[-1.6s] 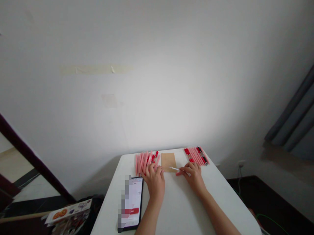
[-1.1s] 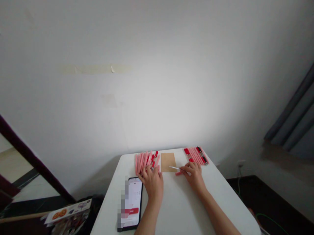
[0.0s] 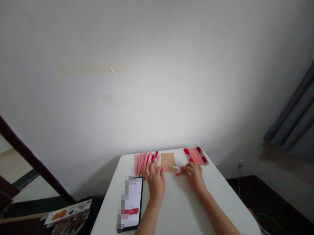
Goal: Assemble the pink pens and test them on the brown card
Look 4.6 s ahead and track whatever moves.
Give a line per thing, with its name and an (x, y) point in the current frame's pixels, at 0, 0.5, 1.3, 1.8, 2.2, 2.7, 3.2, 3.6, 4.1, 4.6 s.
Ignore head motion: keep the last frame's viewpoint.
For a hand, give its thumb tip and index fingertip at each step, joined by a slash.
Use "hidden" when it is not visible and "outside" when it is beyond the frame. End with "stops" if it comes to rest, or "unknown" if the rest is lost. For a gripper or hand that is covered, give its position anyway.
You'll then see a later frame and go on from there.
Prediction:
pink pen front barrel: (163, 170) (165, 169) (167, 170) (170, 172) (171, 173) (170, 172) (170, 173) (169, 171) (166, 169) (166, 169)
left hand: (162, 169)/(163, 169) (162, 170)/(164, 169) (163, 170)/(165, 169) (166, 172)/(168, 171) (168, 173)/(169, 172) (167, 172)/(169, 172) (168, 172)/(169, 172) (167, 172)/(168, 170) (163, 171)/(164, 170) (162, 171)/(163, 169)

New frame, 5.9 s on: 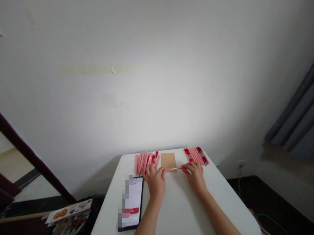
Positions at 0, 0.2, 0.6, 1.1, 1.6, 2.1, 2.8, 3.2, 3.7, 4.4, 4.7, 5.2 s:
pink pen rear barrel: (183, 168) (181, 169) (180, 171) (179, 172) (179, 172) (179, 172) (179, 172) (179, 174) (179, 172) (179, 172) (179, 172) (180, 174)
right hand: (183, 168)/(182, 167) (182, 169)/(180, 168) (180, 171)/(179, 169) (180, 171)/(179, 170) (180, 171)/(178, 170) (180, 170)/(177, 169) (179, 171)/(178, 171) (179, 173)/(177, 170) (180, 171)/(177, 171) (179, 172)/(178, 172) (179, 171)/(177, 170) (179, 171)/(179, 173)

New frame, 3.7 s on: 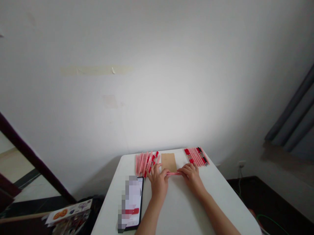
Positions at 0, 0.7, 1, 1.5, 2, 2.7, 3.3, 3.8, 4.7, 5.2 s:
pink pen rear barrel: (179, 173) (179, 172) (179, 172) (180, 175) (180, 175) (179, 174) (180, 173) (180, 173) (181, 173) (185, 170)
right hand: (180, 171)/(177, 172) (179, 172)/(178, 172) (179, 172)/(177, 171) (179, 172)/(179, 173) (178, 174)/(178, 174) (179, 171)/(179, 175) (179, 172)/(179, 173) (179, 172)/(178, 171) (178, 173)/(179, 169) (182, 170)/(183, 164)

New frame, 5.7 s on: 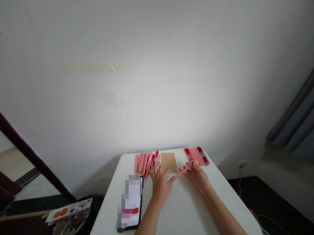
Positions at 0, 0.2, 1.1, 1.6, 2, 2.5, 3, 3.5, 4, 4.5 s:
pink pen front barrel: (178, 175) (186, 176) (186, 176) (187, 175) (187, 173) (185, 168) (182, 166) (181, 168) (181, 171) (179, 171)
pink pen rear barrel: (187, 168) (193, 169) (195, 169) (196, 169) (195, 167) (194, 163) (193, 167) (193, 168) (191, 169) (189, 168)
brown card: (169, 162) (169, 162) (169, 162) (170, 163) (170, 163) (173, 169) (175, 171) (176, 172) (177, 175) (177, 175)
left hand: (175, 176)/(173, 172) (175, 179)/(175, 173) (175, 181)/(176, 174) (175, 181)/(176, 174) (170, 177)/(171, 172) (167, 177)/(171, 172) (171, 177)/(173, 175) stops
right hand: (195, 162)/(192, 163) (200, 159)/(195, 165) (201, 161)/(198, 168) (202, 161)/(198, 168) (198, 162)/(195, 163) (191, 164)/(191, 164) (184, 167)/(181, 166) (182, 168)/(181, 168) (180, 171)/(179, 171) (179, 170)/(178, 172)

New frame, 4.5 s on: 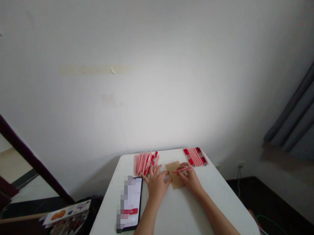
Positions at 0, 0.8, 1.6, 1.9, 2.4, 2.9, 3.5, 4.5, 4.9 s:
pink pen front barrel: (178, 171) (176, 172) (179, 171) (180, 170) (180, 170) (182, 168) (182, 167) (186, 173) (186, 177)
pink pen rear barrel: (188, 168) (186, 168) (189, 167) (189, 166) (189, 166) (192, 167) (192, 167) (194, 165) (193, 170)
brown card: (176, 175) (176, 175) (176, 175) (176, 175) (176, 175) (175, 172) (171, 163) (170, 160) (170, 160)
left hand: (171, 179)/(169, 173) (171, 179)/(169, 173) (171, 179)/(168, 172) (171, 179)/(169, 173) (171, 179)/(169, 173) (171, 178)/(168, 171) (165, 168)/(165, 161) (175, 179)/(173, 170) (176, 181)/(175, 172)
right hand: (178, 171)/(177, 172) (176, 171)/(175, 173) (178, 170)/(176, 171) (178, 170)/(177, 171) (179, 169)/(178, 170) (181, 167)/(179, 167) (181, 167)/(180, 167) (197, 160)/(189, 165) (200, 160)/(196, 173)

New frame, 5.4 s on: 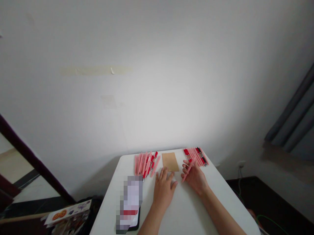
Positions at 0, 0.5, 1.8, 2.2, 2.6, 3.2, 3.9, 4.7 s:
pink pen front barrel: (185, 177) (179, 163) (181, 158) (184, 156) stops
left hand: (176, 182)/(174, 172) (173, 178)/(173, 168) (175, 155)/(176, 151) (179, 153)/(178, 150) (182, 156)/(182, 154) (183, 157)/(183, 154) (183, 158)/(183, 154) (158, 166)/(158, 161)
right hand: (195, 160)/(185, 163) (183, 168)/(181, 165) (192, 168)/(190, 166) (192, 164)/(190, 165) (191, 162)/(191, 166) (191, 164)/(191, 166) (191, 163)/(191, 167) (176, 165)/(174, 164)

